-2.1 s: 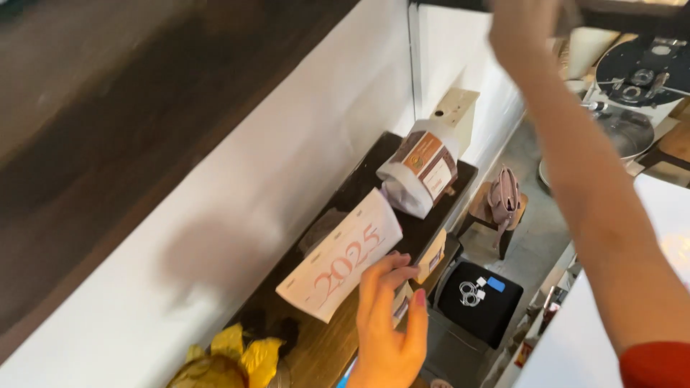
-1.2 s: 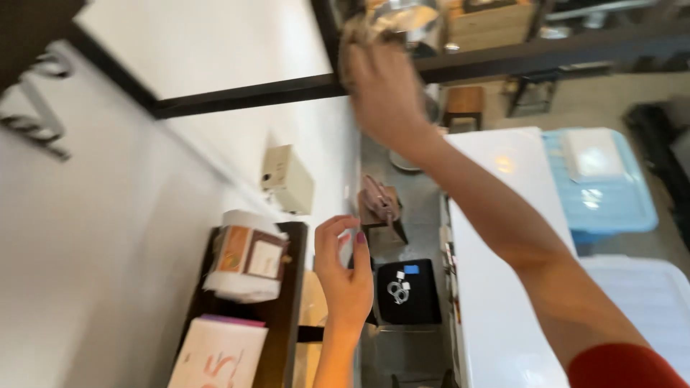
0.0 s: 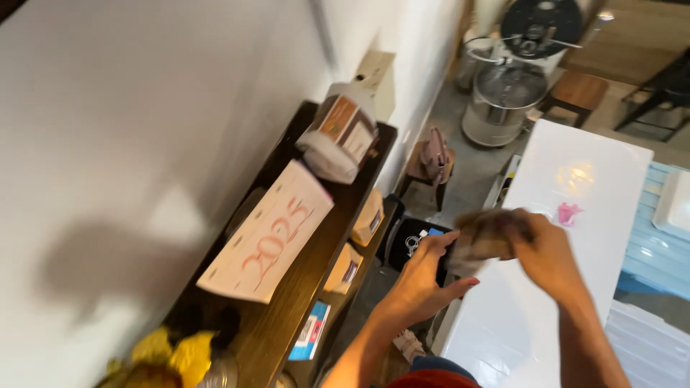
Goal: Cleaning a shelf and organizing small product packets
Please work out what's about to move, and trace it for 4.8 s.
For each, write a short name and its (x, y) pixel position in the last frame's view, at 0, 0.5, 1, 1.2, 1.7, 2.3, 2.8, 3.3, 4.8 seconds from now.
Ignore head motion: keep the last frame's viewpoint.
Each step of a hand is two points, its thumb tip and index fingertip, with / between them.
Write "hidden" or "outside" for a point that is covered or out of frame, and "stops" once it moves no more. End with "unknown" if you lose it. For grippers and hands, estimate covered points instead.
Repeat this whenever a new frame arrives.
brown cleaning cloth: (485, 237) (407, 277) (442, 221) (437, 167) (370, 86) (365, 83) (384, 48) (369, 62) (343, 385)
left hand: (475, 277)/(455, 233) (388, 295)/(379, 260) (388, 224)/(394, 204) (376, 215)/(379, 196) (367, 208)/(377, 195) unknown
right hand: (515, 226)/(505, 223) (424, 247)/(416, 234) (448, 225)/(452, 205) (447, 164)/(436, 151) (383, 97)/(369, 91) (373, 81)/(361, 78) (391, 61)/(385, 44) (365, 79)/(365, 77) (351, 346)/(334, 316)

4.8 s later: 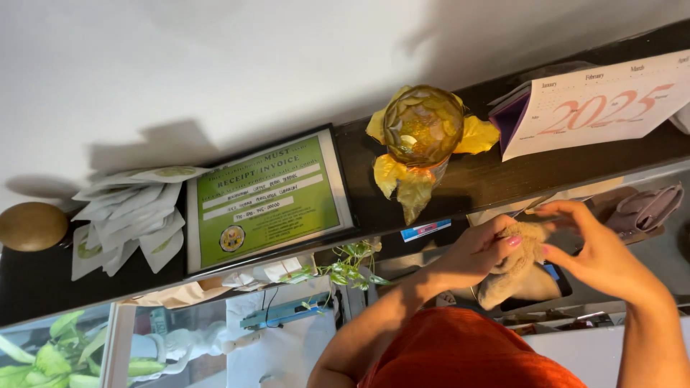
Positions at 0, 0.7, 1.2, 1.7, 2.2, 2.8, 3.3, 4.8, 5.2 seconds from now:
brown cleaning cloth: (520, 262) (565, 238) (574, 182) (458, 167) (397, 123) (423, 114) (460, 168) (368, 260) (405, 281)
gold flower ornament with yellow leaves: (423, 138) (418, 135) (420, 135) (357, 135) (281, 165) (272, 156) (336, 140) (432, 142) (432, 142)
framed green receipt notice: (267, 200) (267, 200) (267, 200) (267, 200) (267, 200) (267, 200) (267, 200) (244, 234) (271, 245)
left hand: (516, 238)/(512, 244) (415, 190)/(368, 159) (444, 169)/(376, 136) (332, 170)/(339, 134) (335, 185)/(262, 174) (329, 171)/(251, 160) (388, 167)/(307, 140) (229, 269)/(237, 269) (229, 275)/(223, 269)
right hand: (546, 246)/(548, 215) (632, 251)/(575, 199) (577, 201)/(618, 140) (455, 194)/(457, 169) (385, 151)/(386, 136) (398, 135)/(393, 111) (445, 204)/(437, 176) (376, 250)/(373, 245) (410, 249)/(414, 243)

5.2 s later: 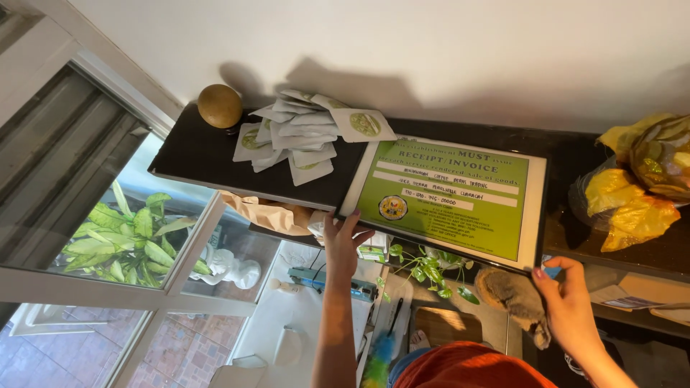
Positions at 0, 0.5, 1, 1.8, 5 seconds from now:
brown cleaning cloth: (514, 300) (530, 294) (586, 327) (514, 291) hidden
framed green receipt notice: (447, 196) (443, 199) (446, 240) (265, 251) outside
left hand: (354, 213)/(345, 207) (342, 195)/(348, 196) (327, 255)/(322, 247) (175, 380)/(149, 334) outside
right hand: (538, 271)/(541, 268) (547, 252)/(535, 262) (603, 291)/(580, 277) (468, 283)/(422, 227) unknown

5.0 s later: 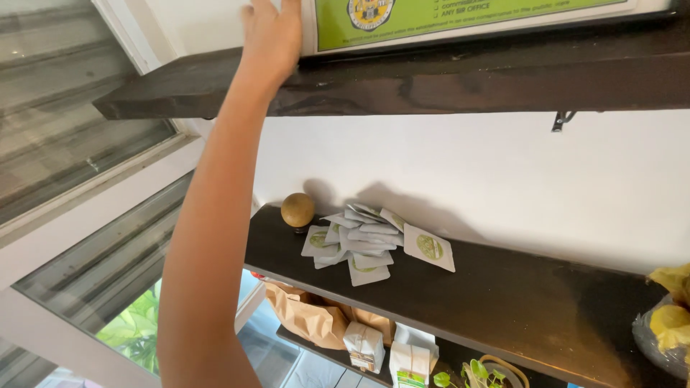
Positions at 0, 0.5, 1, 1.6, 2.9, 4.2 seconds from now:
brown cleaning cloth: hidden hidden outside (544, 353) (536, 259) (459, 286)
framed green receipt notice: (474, 16) (370, 53) hidden hidden hidden hidden
white packet with green round label: (429, 248) (429, 248) (429, 248) (429, 248) (394, 229) (412, 323)
left hand: outside (298, 96)/(275, 83) (386, 282)/(392, 282) outside/(516, 360) (388, 230)/(375, 223) (375, 308)/(386, 299)

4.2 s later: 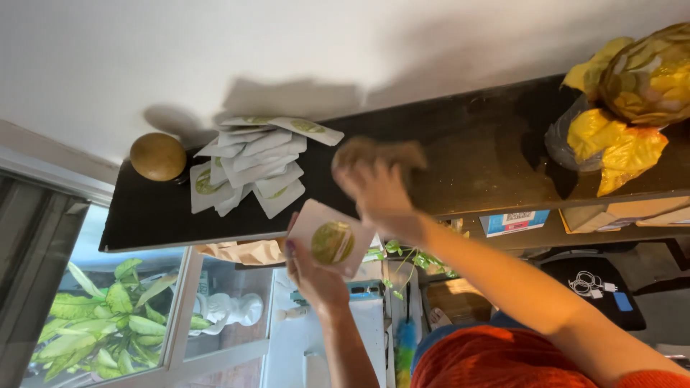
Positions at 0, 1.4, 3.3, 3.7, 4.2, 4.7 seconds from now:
brown cleaning cloth: (375, 160) (385, 147) (558, 137) (492, 125) (473, 148) (473, 148)
white packet with green round label: (331, 240) (342, 234) (428, 144) (409, 171) (404, 186) (404, 186)
left hand: (288, 238)/(299, 220) (301, 232)/(306, 211) (415, 186)/(385, 177) (373, 175)/(365, 163) (288, 168)/(273, 163) (230, 129)/(224, 131)
right hand: (361, 203)/(343, 177) (374, 181)/(352, 169) (442, 198)/(430, 186) (473, 172)/(460, 141) (334, 161)/(322, 120) (408, 150)/(412, 110)

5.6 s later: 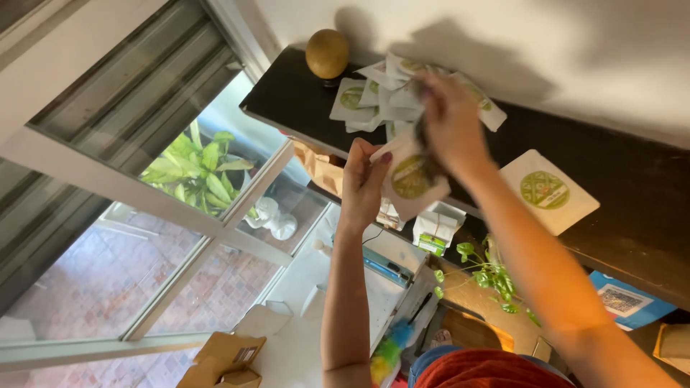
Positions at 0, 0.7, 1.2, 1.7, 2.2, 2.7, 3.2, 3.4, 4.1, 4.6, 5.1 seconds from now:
brown cleaning cloth: (427, 129) (412, 182) (446, 218) (436, 209) outside (686, 199) (681, 169) (475, 173) (380, 238) (567, 292) (631, 313)
white packet with green round label: (410, 176) hidden hidden (432, 258) (562, 186) stops
white packet with green round label: (483, 105) (483, 105) (483, 105) (483, 105) (483, 105) (473, 98) (468, 134) (474, 141) (496, 165) (512, 183) (581, 193)
left hand: (386, 158)/(381, 160) (413, 195)/(415, 173) (397, 203)/(401, 193) (409, 240)/(386, 216) (540, 173)/(529, 149) (491, 111)/(477, 124) (480, 156)/(459, 128) (477, 206)/(466, 180) (372, 240)/(349, 226) (481, 173)/(468, 177) (580, 189)/(523, 146)
right hand: (426, 95)/(423, 74) (417, 153)/(393, 144) (393, 221)/(378, 199) (444, 166)/(437, 144) outside outside (611, 176)/(604, 137) (464, 199)/(451, 161) (393, 261)/(371, 227) (582, 303)/(580, 264) (659, 309)/(646, 281)

